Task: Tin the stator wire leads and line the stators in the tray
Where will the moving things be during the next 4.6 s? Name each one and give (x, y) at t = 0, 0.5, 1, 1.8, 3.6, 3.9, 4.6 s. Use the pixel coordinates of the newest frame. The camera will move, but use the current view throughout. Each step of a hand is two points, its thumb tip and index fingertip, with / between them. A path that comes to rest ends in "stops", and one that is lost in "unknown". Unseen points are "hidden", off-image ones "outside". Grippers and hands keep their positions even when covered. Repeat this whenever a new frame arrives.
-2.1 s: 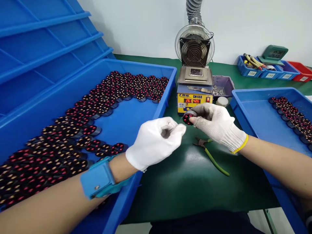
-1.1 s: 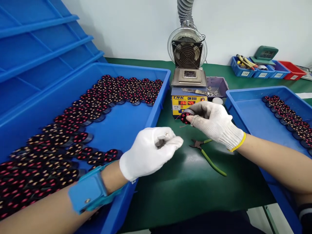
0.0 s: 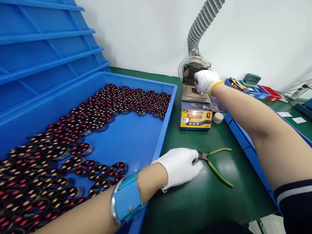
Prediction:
black stator with red windings: (196, 83) (196, 82) (185, 115) (203, 88) outside hidden hidden
left hand: (203, 163)/(197, 165) (201, 136)/(197, 135) (190, 124)/(185, 122) (197, 127)/(193, 130) unknown
right hand: (199, 86)/(198, 82) (196, 81)/(200, 82) (185, 120)/(180, 116) (201, 85)/(202, 86) outside outside (215, 191)/(210, 180)

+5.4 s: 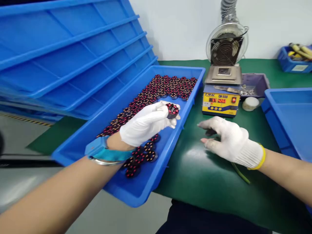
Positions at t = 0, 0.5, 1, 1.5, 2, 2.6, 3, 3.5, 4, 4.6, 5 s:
black stator with red windings: (172, 110) (204, 116) (204, 119) (211, 127) (211, 135) (204, 125) (210, 124) (211, 119) (212, 117) (219, 108) (216, 108)
left hand: (174, 112)/(176, 111) (211, 120)/(207, 104) (209, 124)/(206, 111) (205, 138)/(210, 107) (213, 139)/(218, 125) (208, 128)/(205, 120) (200, 127)/(197, 126) (205, 113)/(194, 127) (193, 101)/(192, 111) (196, 103)/(199, 116) (201, 109)/(198, 122)
right hand: (205, 139)/(199, 127) (211, 125)/(206, 108) (217, 122)/(214, 104) (214, 129)/(206, 111) (210, 131)/(208, 113) (209, 132)/(213, 128) (209, 128)/(209, 124) (210, 124)/(210, 121) (210, 120)/(212, 119) (217, 111)/(219, 111) (216, 108)/(218, 105)

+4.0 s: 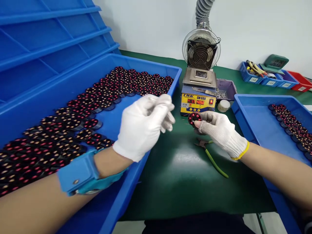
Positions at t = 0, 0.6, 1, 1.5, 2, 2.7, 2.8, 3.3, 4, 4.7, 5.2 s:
black stator with red windings: (195, 120) (200, 111) (198, 110) (210, 52) (206, 63) (201, 74) (196, 90) (192, 97) (187, 97) (204, 63) (203, 63)
left hand: (176, 103)/(174, 114) (179, 105)/(181, 119) (184, 112)/(180, 125) (197, 123)/(184, 137) (198, 126)/(184, 138) (188, 109)/(185, 107) (183, 104)/(182, 105) (186, 111)/(181, 114) (188, 112)/(182, 105) (193, 117)/(190, 112) (194, 119)/(191, 115)
right hand: (193, 123)/(193, 121) (199, 114)/(200, 113) (198, 110)/(199, 108) (207, 58)/(213, 59) (204, 66)/(208, 61) (200, 83)/(201, 80) (196, 92)/(197, 89) (193, 99)/(189, 88) (190, 101)/(185, 86) (207, 70)/(202, 63) (206, 70)/(201, 62)

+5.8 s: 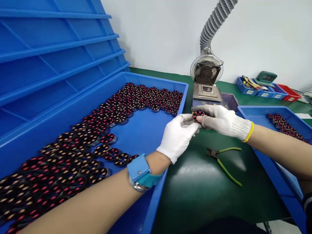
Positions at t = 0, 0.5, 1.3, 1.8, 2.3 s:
black stator with red windings: (198, 116) (215, 97) (205, 124) (203, 131) (202, 129)
left hand: (201, 121)/(197, 117) (208, 126)/(203, 123) (210, 132)/(206, 115) (202, 131)/(197, 124) (205, 137)/(199, 122)
right hand: (197, 117)/(193, 111) (213, 99)/(214, 94) (203, 125)/(197, 113) (206, 121)/(208, 127) (211, 114)/(205, 120)

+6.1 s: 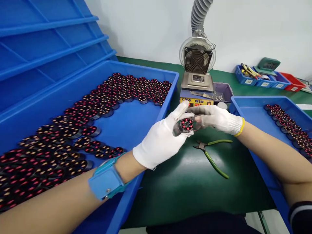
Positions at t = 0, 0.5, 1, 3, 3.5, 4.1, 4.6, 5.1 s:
black stator with red windings: (186, 125) (208, 95) (206, 75) hidden hidden hidden hidden hidden
black stator with copper windings: hidden hidden hidden hidden hidden (115, 163) (160, 128) (193, 125)
left hand: (190, 133)/(186, 102) (193, 133)/(190, 107) (195, 144)/(193, 127) unknown
right hand: (194, 121)/(186, 114) (207, 96)/(206, 91) (205, 75)/(206, 75) unknown

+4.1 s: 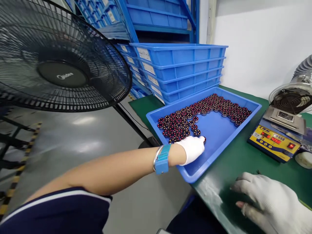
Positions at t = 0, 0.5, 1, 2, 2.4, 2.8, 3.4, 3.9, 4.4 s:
black stator with copper windings: (203, 140) (247, 134) (270, 148) (269, 148) (266, 157) (272, 158) (271, 149) (274, 147) (276, 147)
left hand: (196, 151)/(197, 153) (248, 136)/(245, 139) (275, 139)/(270, 140) (267, 152)/(269, 146) (269, 157)/(268, 149) (276, 161)/(270, 144) (265, 151)/(272, 149) (278, 138)/(266, 147) (277, 144)/(261, 147)
right hand: (243, 201)/(233, 195) (259, 162)/(259, 142) (264, 151)/(263, 139) (270, 154)/(266, 140) (276, 160)/(278, 166) (271, 159)/(265, 149) (273, 154)/(273, 145) (277, 150)/(274, 141) (276, 149)/(274, 140)

